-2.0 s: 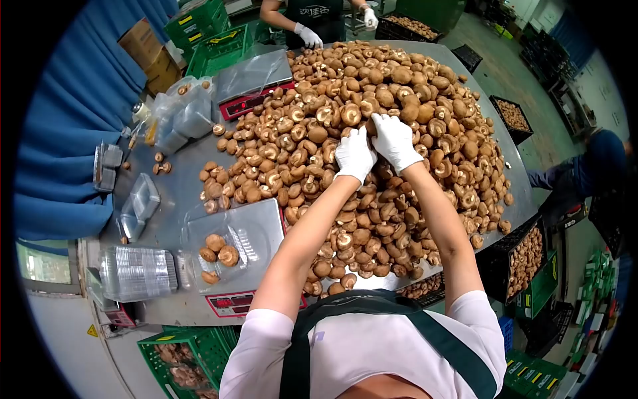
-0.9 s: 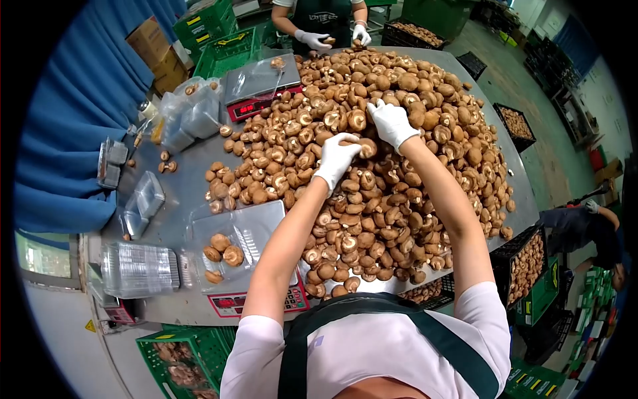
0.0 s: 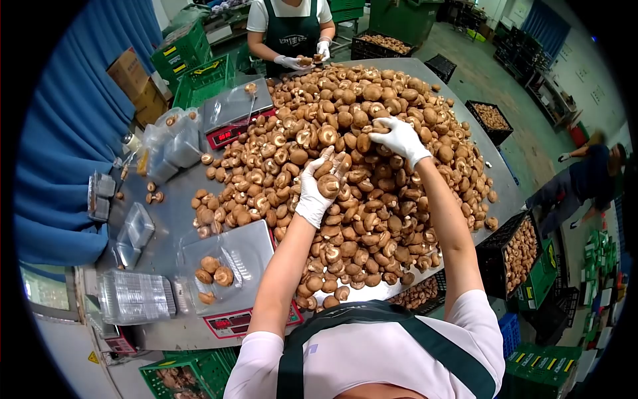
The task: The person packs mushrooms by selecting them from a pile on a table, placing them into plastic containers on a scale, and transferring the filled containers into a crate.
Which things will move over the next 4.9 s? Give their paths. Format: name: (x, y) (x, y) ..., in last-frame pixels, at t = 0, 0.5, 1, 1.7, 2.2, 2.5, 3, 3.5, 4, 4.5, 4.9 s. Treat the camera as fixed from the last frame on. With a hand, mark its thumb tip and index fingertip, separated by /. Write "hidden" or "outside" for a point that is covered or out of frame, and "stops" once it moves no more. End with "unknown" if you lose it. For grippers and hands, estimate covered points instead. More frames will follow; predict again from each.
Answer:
clear plastic clamshell container: (217, 276) (217, 276) (206, 279) (211, 278) (215, 276) (213, 280) (213, 279) (217, 276) (217, 276) (223, 269) (227, 265)
handful of brown mushrooms: (331, 178) (282, 215) (196, 288) (209, 285) stops
brown shiitake mushroom: (380, 127) (366, 153) (209, 274) (226, 279) stops
brown shiitake mushroom: hidden hidden hidden hidden (274, 214) (280, 213) (207, 270) (212, 266) stops
left hand: (320, 160)/(332, 148) (268, 194)/(280, 186) (181, 278)/(178, 271) (200, 276)/(187, 269) (216, 288)/(198, 274) (200, 296)/(181, 286) (189, 285)/(181, 276) (166, 281)/(164, 276) (166, 253)/(166, 250) (230, 274)/(212, 254) (231, 269)/(213, 249)
right hand: (369, 136)/(376, 120) (359, 160)/(357, 150) (209, 287)/(206, 266) (299, 189)/(301, 179) (279, 222)/(268, 209) (276, 221)/(274, 210) (210, 282)/(200, 265) (290, 240)/(287, 231) (293, 253)/(291, 244) (312, 247)/(312, 239) (358, 206)/(356, 190)

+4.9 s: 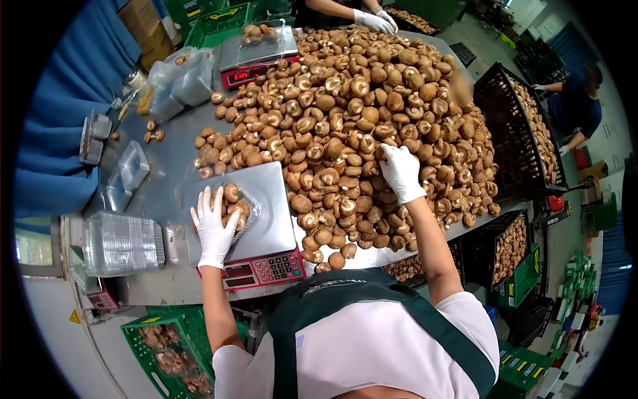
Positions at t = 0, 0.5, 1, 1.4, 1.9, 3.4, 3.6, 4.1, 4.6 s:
clear plastic clamshell container: (230, 209) (228, 214) (228, 214) (228, 214) (228, 214) (214, 214) (214, 212) (217, 212) (223, 210)
brown shiitake mushroom: hidden (373, 165) (332, 144) (254, 183) (195, 225) (202, 235) (202, 235) (202, 235) hidden
left hand: (237, 212)/(219, 188) (213, 219)/(200, 204) (206, 225)/(194, 212) (189, 234)/(175, 225) (171, 218)/(172, 211) (176, 235)/(174, 221) (170, 230)/(171, 216) (171, 231)/(172, 218) (198, 244)/(192, 234)
right hand: (382, 161)/(383, 145) (371, 171)/(373, 157) (331, 153)/(335, 130) (267, 192)/(258, 168) (221, 233)/(197, 230) (245, 214)/(244, 209) (232, 208)/(228, 204) (237, 202)/(232, 195) (282, 222)/(272, 213)

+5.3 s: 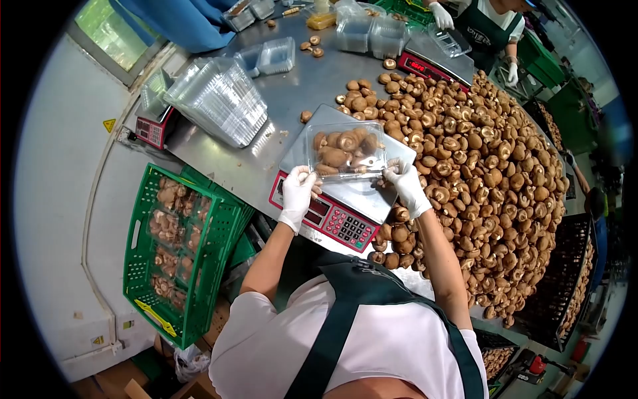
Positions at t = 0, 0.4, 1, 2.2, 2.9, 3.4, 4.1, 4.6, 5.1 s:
clear plastic clamshell container: (345, 152) (333, 203) (242, 209) hidden hidden hidden hidden hidden hidden
clear plastic clamshell container: hidden hidden hidden hidden (214, 11) (326, 147) stops
handful of brown mushrooms: hidden hidden hidden hidden hidden hidden (454, 196) (430, 192) (490, 240)
left hand: (314, 174)/(312, 171) (301, 193)/(293, 173) (218, 220)/(233, 200) (222, 83)/(217, 83) (228, 59)/(230, 48) (330, 179)/(332, 168) (455, 204)/(463, 181) (445, 174)/(440, 179) (494, 246)/(499, 235)
right hand: (385, 171)/(384, 170) (382, 194)/(381, 190) (285, 242)/(281, 232) (355, 270)/(356, 266) (441, 259)/(446, 264) (447, 252)/(449, 259) (456, 263)/(456, 252) (484, 219)/(490, 212) (512, 275)/(523, 273)

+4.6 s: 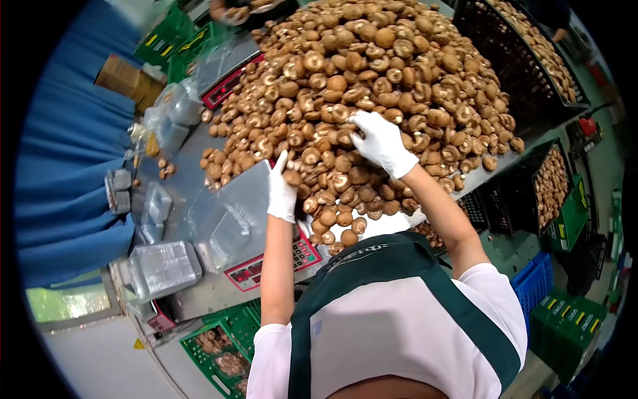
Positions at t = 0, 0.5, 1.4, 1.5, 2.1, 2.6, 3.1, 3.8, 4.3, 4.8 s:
handful of brown mushrooms: (292, 178) (395, 133) (417, 124) (424, 131) (380, 152) (313, 160) (289, 181) (205, 237) (150, 270) (152, 232)
brown shiitake mushroom: hidden (453, 124) (458, 85) (453, 87) (375, 156) (328, 179) (318, 188) (264, 221) hidden hidden
brown shiitake mushroom: hidden hidden hidden hidden hidden hidden (384, 10) (325, 76) (195, 236) (210, 228)
left hand: (285, 152)/(287, 159) (392, 137)/(388, 122) (374, 129)/(390, 114) (379, 122)/(404, 119) (322, 154)/(365, 138) (286, 176)/(309, 152) (273, 188)/(292, 167) (219, 231)/(235, 199) (197, 249)/(182, 242) (230, 240)/(208, 230)
right hand: (353, 135)/(350, 123) (450, 129)/(457, 113) (467, 87)/(464, 82) (458, 92)/(455, 84) (379, 116)/(370, 91) (389, 33)/(388, 17) (379, 17)/(381, 4) (331, 72)/(328, 71) (210, 231)/(203, 222) (259, 139)/(256, 130)

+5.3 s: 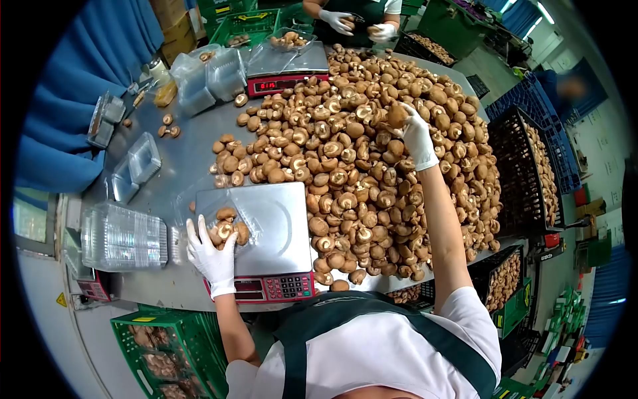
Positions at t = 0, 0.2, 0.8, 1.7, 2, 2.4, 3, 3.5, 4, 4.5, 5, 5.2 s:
clear plastic clamshell container: (225, 227) (223, 229) (252, 229) (249, 233) (249, 233) (249, 233) (249, 233) (249, 233) (249, 233) (249, 228) stops
brown shiitake mushroom: (398, 116) (380, 118) (323, 143) (249, 224) (249, 224) (249, 224) (249, 224) hidden hidden hidden hidden hidden
brown shiitake mushroom: hidden hidden hidden hidden hidden (227, 142) (228, 210) (244, 218) (244, 218) (244, 218) hidden hidden
left hand: (231, 234)/(201, 218) (221, 238)/(195, 224) (254, 241)/(225, 226) (182, 235)/(168, 223) (185, 178)/(176, 169) (232, 164)/(233, 152) (221, 208)/(224, 196) (199, 228)/(200, 217) (183, 212)/(183, 202) (193, 205)/(186, 201) (226, 260)/(212, 244) (232, 267)/(230, 261)
right hand: (400, 115)/(397, 104) (375, 111)/(374, 107) (317, 153)/(319, 132) (337, 212)/(336, 203) (333, 220)/(332, 210) (335, 219)/(334, 210) (286, 256)/(280, 245) (323, 324)/(310, 317) (272, 327)/(246, 312) (314, 221)/(312, 208) (297, 221)/(300, 210) (292, 228)/(291, 228)

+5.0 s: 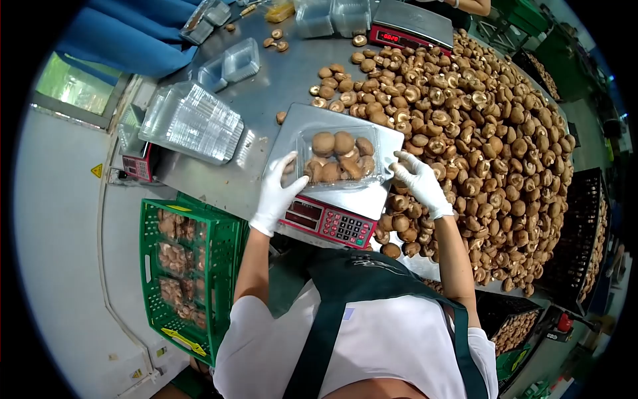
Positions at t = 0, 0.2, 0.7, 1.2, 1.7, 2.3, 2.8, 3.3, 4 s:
clear plastic clamshell container: (339, 158) (338, 155) (346, 170) (332, 217) (293, 204) (201, 239) (196, 232) (196, 232) hidden
left hand: (302, 174)/(292, 154) (304, 184)/(302, 178) (307, 200)/(304, 193) (297, 205)/(281, 187) (257, 232)/(275, 204) (190, 245)/(193, 248) (182, 181)/(166, 176) (182, 109)/(180, 107) (181, 99)/(184, 91)
right hand: (392, 165)/(395, 157) (382, 170)/(379, 171) (383, 193)/(385, 187) (381, 202)/(381, 201) (324, 246)/(323, 236) (349, 251)/(348, 246) (369, 260)/(367, 252) (374, 260)/(374, 255) (415, 261)/(417, 256)

